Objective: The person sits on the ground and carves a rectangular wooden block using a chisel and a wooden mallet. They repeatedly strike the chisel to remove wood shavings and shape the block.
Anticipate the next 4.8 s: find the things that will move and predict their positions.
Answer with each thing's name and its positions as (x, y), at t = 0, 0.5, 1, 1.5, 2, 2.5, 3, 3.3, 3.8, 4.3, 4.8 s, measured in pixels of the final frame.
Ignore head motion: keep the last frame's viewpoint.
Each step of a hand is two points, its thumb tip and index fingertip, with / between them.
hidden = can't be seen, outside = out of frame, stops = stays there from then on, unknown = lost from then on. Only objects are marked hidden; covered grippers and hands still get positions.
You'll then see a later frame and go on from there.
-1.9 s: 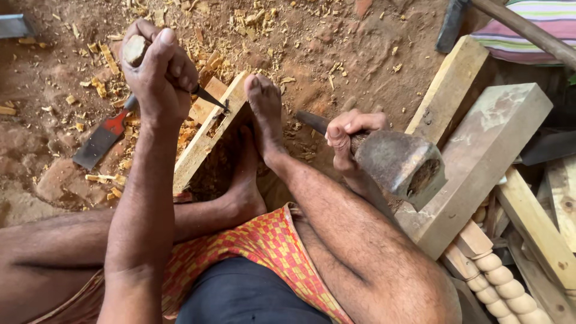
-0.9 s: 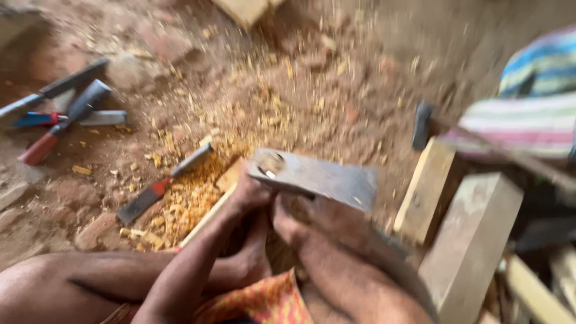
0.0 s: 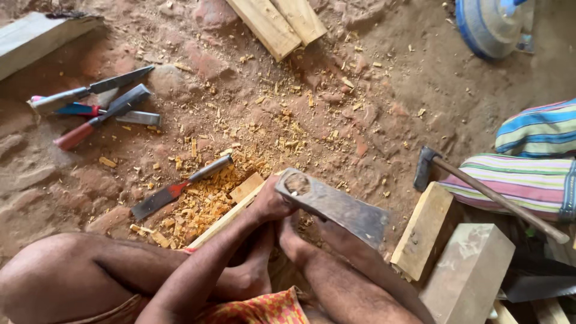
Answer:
iron-headed adze used as a mallet: (328, 209) (371, 229) (369, 230) (371, 223) (375, 225) stops
narrow chisel with wooden handle: hidden (303, 202) (297, 193) (251, 183) stops
left hand: (308, 198)/(305, 191) (300, 207)/(297, 202) (308, 209)/(298, 206) (268, 199)/(261, 188) (269, 196)/(262, 189) (269, 195)/(263, 186) (272, 194)/(263, 188) (272, 194)/(263, 186) (273, 194)/(265, 186) (262, 200)/(264, 187) (263, 196)/(262, 191)
right hand: (329, 211)/(337, 207) (332, 208)/(341, 206) (329, 210)/(335, 199) (286, 186)/(284, 176) (288, 181)/(280, 180) (288, 182)/(280, 179) (289, 182)/(280, 181) (290, 182)/(279, 180) (288, 184)/(279, 180) stops

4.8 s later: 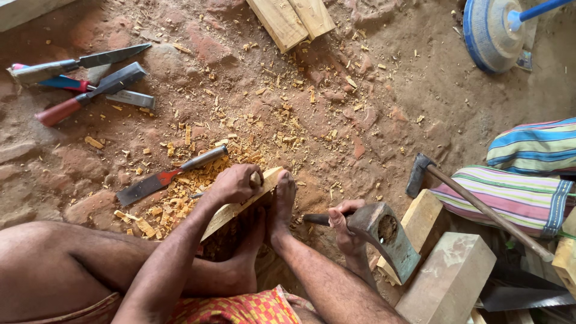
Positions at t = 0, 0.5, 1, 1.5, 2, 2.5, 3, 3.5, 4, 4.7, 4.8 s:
iron-headed adze used as a mallet: (373, 229) (378, 223) (380, 214) (388, 224) (387, 236) (381, 232) (387, 239) (391, 236) (389, 229) (396, 233) (398, 233)
narrow chisel with wooden handle: (252, 179) (248, 176) (247, 176) (218, 179) (189, 183) (200, 180) stops
wide chisel with red neck and metal-capped handle: (167, 176) (167, 176) (167, 176) (167, 176) (167, 176) (167, 176) (167, 176) (166, 179) (220, 131) (237, 162) (236, 161)
left hand: (258, 189)/(257, 184) (261, 190)/(259, 178) (260, 188)/(262, 171) (260, 183)/(252, 172) (237, 171)/(238, 161) (257, 165)/(250, 163) (238, 177)/(228, 178) (211, 163)/(206, 149) (224, 141)/(221, 127) (283, 151)/(264, 159) (280, 150)/(263, 160)
right hand: (284, 180)/(276, 176) (285, 177)/(272, 176) (342, 207)/(353, 202) (281, 185)/(281, 180) (284, 182)/(283, 176) (282, 181)/(280, 171) (279, 185)/(286, 174) (281, 186)/(290, 173) (284, 188)/(294, 177) (280, 175)/(284, 168) (282, 176)/(277, 172)

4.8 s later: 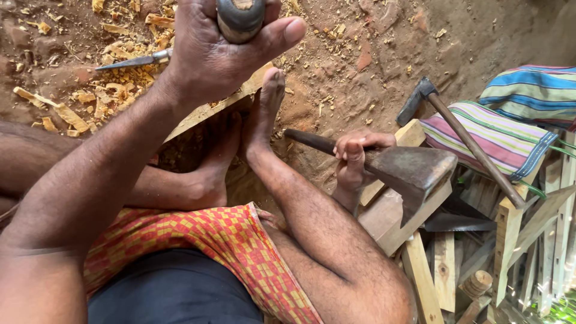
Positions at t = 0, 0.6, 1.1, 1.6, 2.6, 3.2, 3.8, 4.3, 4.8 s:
iron-headed adze used as a mallet: (399, 168) (402, 172) (393, 158) (405, 126) (370, 127) (387, 155) (401, 172) (408, 176) (400, 161)
wide chisel with red neck and metal-capped handle: (239, 16) (236, 15) (305, 96) (299, 117) (293, 111) (338, 74) (251, 61) (257, 62) (291, 108)
left hand: (296, 29)/(264, 42) (296, 27)/(267, 45) (339, 94)/(311, 86) (328, 101)/(322, 87) (308, 117)/(309, 100) (340, 113)/(314, 102) (289, 91)/(256, 91) (297, 91)/(262, 90) (320, 126)/(288, 124)
right hand: (276, 76)/(266, 68) (273, 80)/(262, 73) (353, 137)/(371, 126) (345, 140)/(362, 120) (327, 145)/(339, 121) (252, 91)/(259, 75) (264, 76)/(251, 71) (262, 71)/(242, 71) (254, 72)/(247, 67)

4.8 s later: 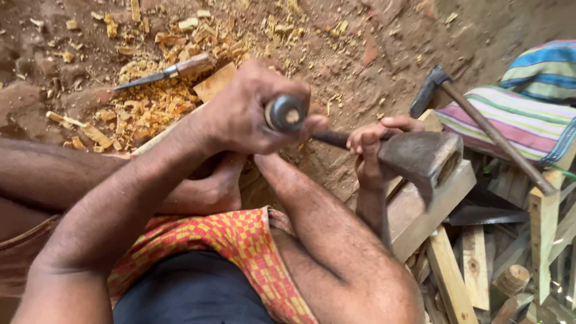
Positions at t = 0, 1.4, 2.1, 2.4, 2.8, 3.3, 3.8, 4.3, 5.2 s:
iron-headed adze used as a mallet: (409, 155) (420, 147) (406, 149) (409, 152) (476, 175) (467, 188) (386, 152) (386, 148) (388, 139)
wide chisel with red neck and metal-capped handle: (284, 113) (269, 71) (268, 109) (280, 122) (284, 116) (282, 104) (297, 104) (257, 121) (260, 122)
left hand: (320, 126)/(290, 127) (315, 90)/(294, 104) (308, 132)/(276, 123) (317, 141)/(286, 129) (316, 128)/(291, 124) (304, 126)/(287, 120) (298, 117)/(290, 119) (283, 114)/(266, 114) (296, 140)/(287, 117)
right hand: (257, 79)/(250, 75) (385, 127)/(394, 124) (362, 126)/(377, 123) (368, 128)/(380, 126) (402, 147)/(421, 128) (385, 138)/(408, 130) (347, 126)/(364, 123) (346, 122)/(361, 122) (348, 115)/(365, 115)

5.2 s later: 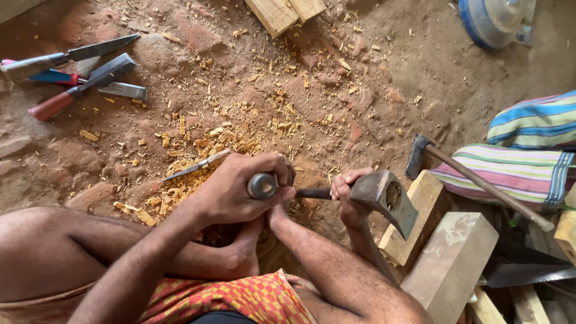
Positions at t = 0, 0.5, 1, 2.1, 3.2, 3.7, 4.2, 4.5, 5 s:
iron-headed adze used as a mallet: (374, 195) (378, 193) (377, 192) (378, 194) (379, 198) (379, 198) (388, 207) (396, 215) (397, 216)
wide chisel with red neck and metal-capped handle: (262, 186) (165, 193) (169, 195) (172, 194) (171, 192) (173, 192) (272, 155) (247, 173) (247, 192)
left hand: (288, 196)/(280, 181) (235, 193)/(224, 193) (238, 198)/(228, 193) (239, 199)/(227, 192) (239, 198)/(227, 191) (237, 196)/(225, 193) (267, 169)/(265, 150) (285, 191)/(272, 171) (278, 193)/(254, 194)
right hand: (338, 180)/(351, 178) (341, 180)/(353, 180) (341, 178)/(352, 177) (343, 179)/(354, 178) (347, 182)/(357, 182) (346, 182)/(357, 182) (353, 190)/(367, 189) (358, 196)/(373, 195) (361, 196)/(377, 197)

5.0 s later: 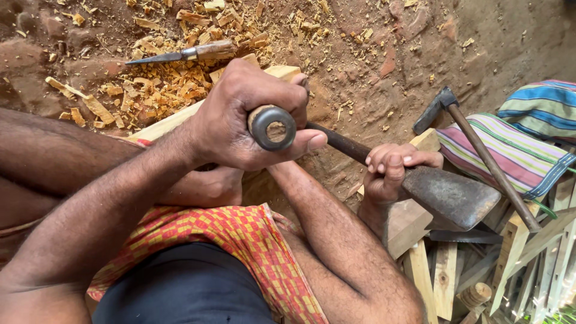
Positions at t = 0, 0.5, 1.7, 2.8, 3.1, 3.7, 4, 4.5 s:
iron-headed adze used as a mallet: (432, 189) (433, 189) (461, 218) (394, 182) (409, 187) (400, 201) stops
wide chisel with red neck and metal-capped handle: (272, 128) (270, 136) (302, 136) (320, 114) (325, 108) (212, 128) (216, 126) (241, 132)
left hand: (318, 142)/(281, 132) (315, 148)/(283, 141) (330, 151)/(309, 142) (317, 139)/(324, 124) (347, 133)/(331, 134) (273, 132)/(241, 136) (279, 129)/(244, 132) (296, 138)/(263, 137)
right hand: (396, 154)/(413, 159) (396, 154)/(413, 157) (390, 174)/(407, 169) (358, 159)/(364, 157) (365, 142)/(382, 144) (372, 163)/(384, 164) (373, 164)/(385, 166) (371, 163)/(382, 162)

